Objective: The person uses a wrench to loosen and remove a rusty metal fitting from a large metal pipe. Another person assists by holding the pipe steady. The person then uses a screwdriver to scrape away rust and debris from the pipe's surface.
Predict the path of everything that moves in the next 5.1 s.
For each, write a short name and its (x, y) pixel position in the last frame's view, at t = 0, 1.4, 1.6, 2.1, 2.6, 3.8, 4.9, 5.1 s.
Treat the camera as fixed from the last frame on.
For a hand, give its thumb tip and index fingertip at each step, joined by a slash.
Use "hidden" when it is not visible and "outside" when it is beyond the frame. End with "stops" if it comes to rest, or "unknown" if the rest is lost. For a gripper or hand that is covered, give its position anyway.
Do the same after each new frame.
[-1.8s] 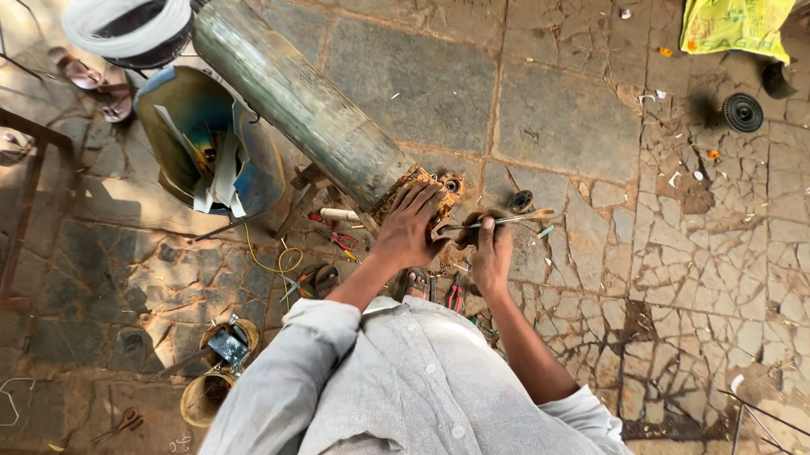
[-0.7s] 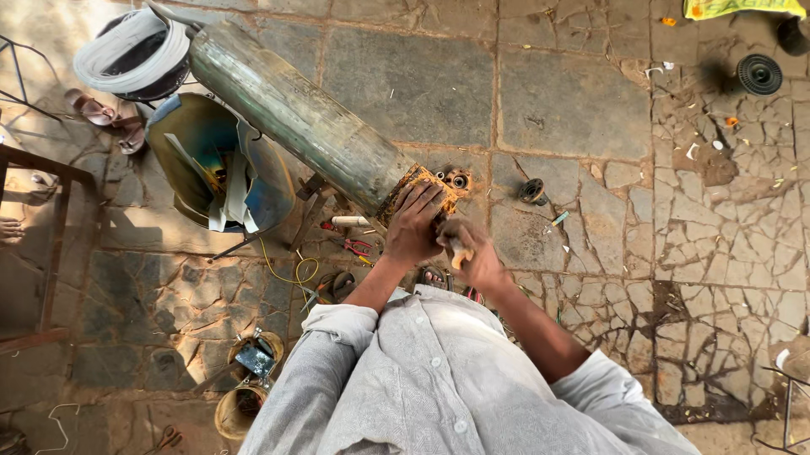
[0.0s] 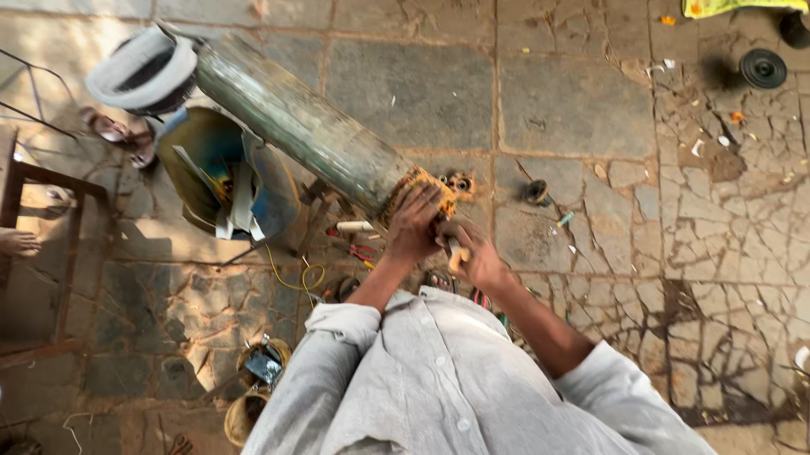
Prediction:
large metal pipe with rusty end: (316, 131) (319, 131) (314, 130) (321, 129) (313, 113) (325, 137) (326, 137) (318, 130)
steel combination wrench: (453, 245) (453, 248) (470, 201) (459, 241) (484, 177) (466, 236) (472, 229) (482, 199)
right hand: (469, 207)/(461, 219) (458, 211)/(456, 213) (464, 208)/(463, 218) (468, 213)/(464, 223) (477, 189)/(470, 200) (464, 213)/(460, 213) (467, 208)/(465, 217) (468, 193)/(463, 214)

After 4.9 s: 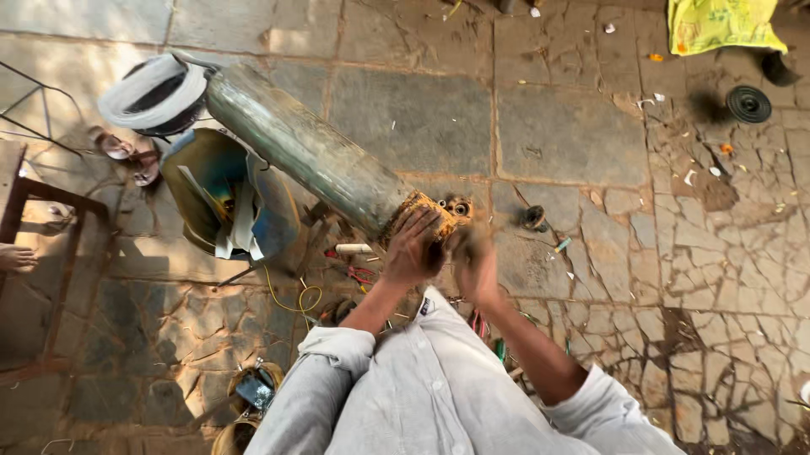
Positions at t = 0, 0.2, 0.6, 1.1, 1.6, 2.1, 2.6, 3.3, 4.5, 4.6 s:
large metal pipe with rusty end: (324, 154) (316, 147) (315, 145) (313, 149) (321, 148) (319, 147) (310, 164) (352, 200) (333, 176) (328, 160)
steel combination wrench: (466, 245) (476, 215) (464, 228) (433, 268) (441, 255) (436, 264) (455, 261) (483, 300) (511, 221) (493, 197)
left hand: (437, 239)/(437, 213) (433, 238)/(434, 211) (437, 234)/(436, 216) (430, 237)/(435, 208) (438, 234)/(437, 212) (440, 234)/(436, 212) (444, 231)/(434, 204) (471, 258)/(464, 227) (462, 258)/(454, 229) (460, 262)/(450, 235)
right hand: (461, 224)/(459, 234) (462, 210)/(457, 230) (458, 209)/(451, 224) (418, 273)/(424, 262) (438, 231)/(448, 245) (423, 283)/(429, 286) (458, 260)/(460, 278) (481, 291)/(477, 295) (530, 173)/(525, 191) (531, 159)/(524, 174)

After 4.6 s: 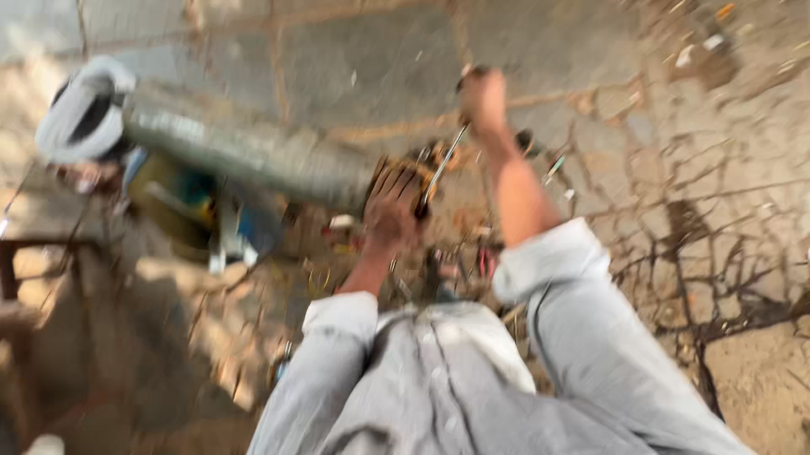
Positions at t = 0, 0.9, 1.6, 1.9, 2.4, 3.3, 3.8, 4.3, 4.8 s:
large metal pipe with rusty end: (272, 154) (290, 176) (284, 182) (290, 183) (288, 183) (290, 175) (279, 153) (273, 168) (285, 148)
steel combination wrench: (448, 154) (464, 177) (465, 243) (515, 239) (521, 257) (435, 264) (434, 195) (443, 232) (432, 209)
left hand: (432, 228)/(419, 202) (431, 226)/(425, 197) (419, 246)/(416, 201) (428, 250)/(422, 212) (440, 260)/(428, 239) (427, 239)/(416, 192) (429, 211)/(415, 166) (433, 209)/(412, 168) (433, 189)/(419, 159)
right hand: (478, 104)/(473, 122) (476, 132)/(475, 141) (456, 232)/(454, 234) (511, 223)/(492, 230) (530, 246)/(504, 249) (435, 270)/(430, 280) (462, 151)/(454, 158) (480, 205)/(470, 210) (430, 241)/(427, 245)

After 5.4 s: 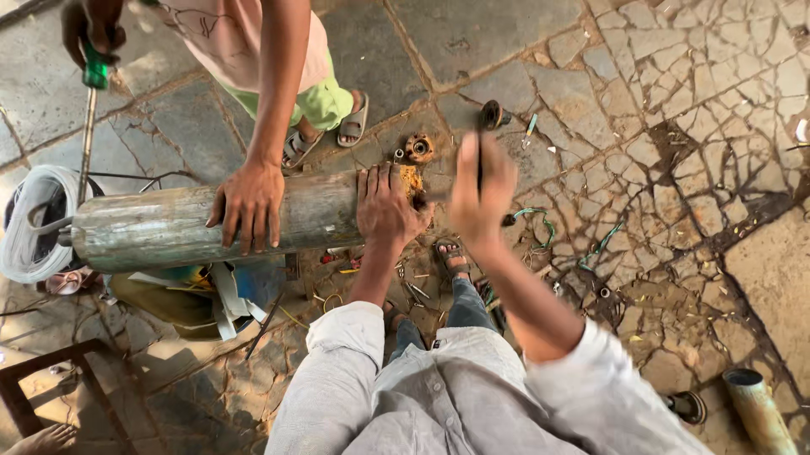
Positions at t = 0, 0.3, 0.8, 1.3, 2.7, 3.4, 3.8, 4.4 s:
large metal pipe with rusty end: (248, 219) (246, 225) (241, 193) (239, 222) (263, 235) (244, 215) (235, 225) (227, 245)
steel combination wrench: (458, 192) (445, 247) (434, 191) (420, 131) (412, 144) (434, 153) hidden hidden
left hand: (425, 202)/(388, 162) (425, 202)/(392, 167) (423, 178)/(391, 150) (421, 183)/(381, 153) (375, 258)/(386, 229) (356, 261)/(378, 230) (360, 232)/(378, 206) (346, 276)/(356, 252)
right hand: (463, 143)/(451, 160) (482, 255)/(463, 272) (459, 221)/(469, 194) outside/(412, 14) (388, 88)/(390, 98) (434, 87)/(435, 100) (396, 269)/(384, 202) (371, 272)/(367, 248)

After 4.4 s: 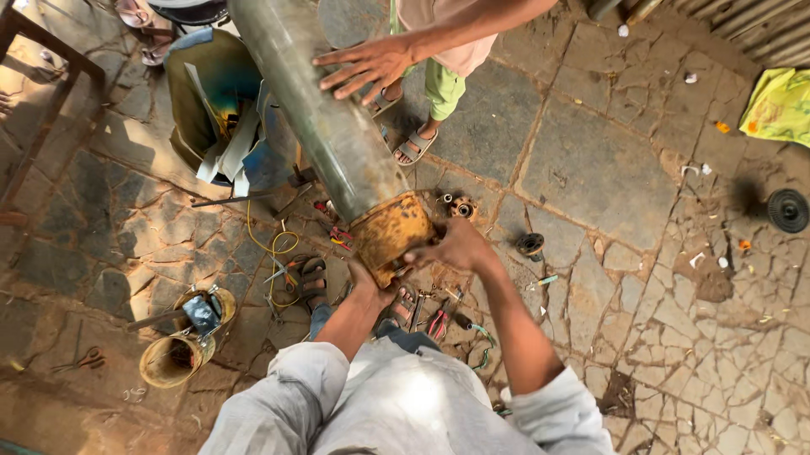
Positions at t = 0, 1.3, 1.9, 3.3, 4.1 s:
large metal pipe with rusty end: (332, 129) (351, 149) (344, 148) (325, 165) (333, 157)
steel combination wrench: hidden (461, 345) (435, 346) (486, 297) (486, 292)
left hand: (362, 242)/(387, 235) (431, 304)/(453, 277) (434, 308)/(456, 265) (458, 282)/(461, 254) (435, 295)/(447, 273)
right hand: (409, 260)/(416, 242) (464, 347)/(465, 344) (422, 348)/(428, 341) (500, 277)/(478, 270) (480, 290)/(467, 286)

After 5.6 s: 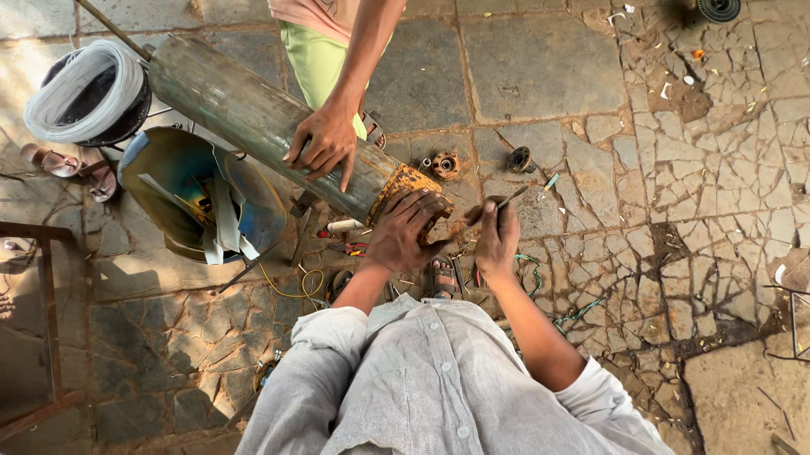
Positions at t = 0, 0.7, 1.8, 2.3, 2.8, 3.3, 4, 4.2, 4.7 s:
steel combination wrench: (487, 211) (445, 234) (503, 222) (502, 218) (466, 260) (486, 258) (494, 192) (464, 254) (475, 221)
right hand: (492, 205)/(484, 209) (447, 240)/(444, 222) (499, 222)/(497, 212) (489, 219)/(477, 220) (447, 251)/(449, 244) (463, 250)/(464, 245) (490, 203)/(473, 219) (457, 236)/(456, 231) (481, 216)/(473, 217)

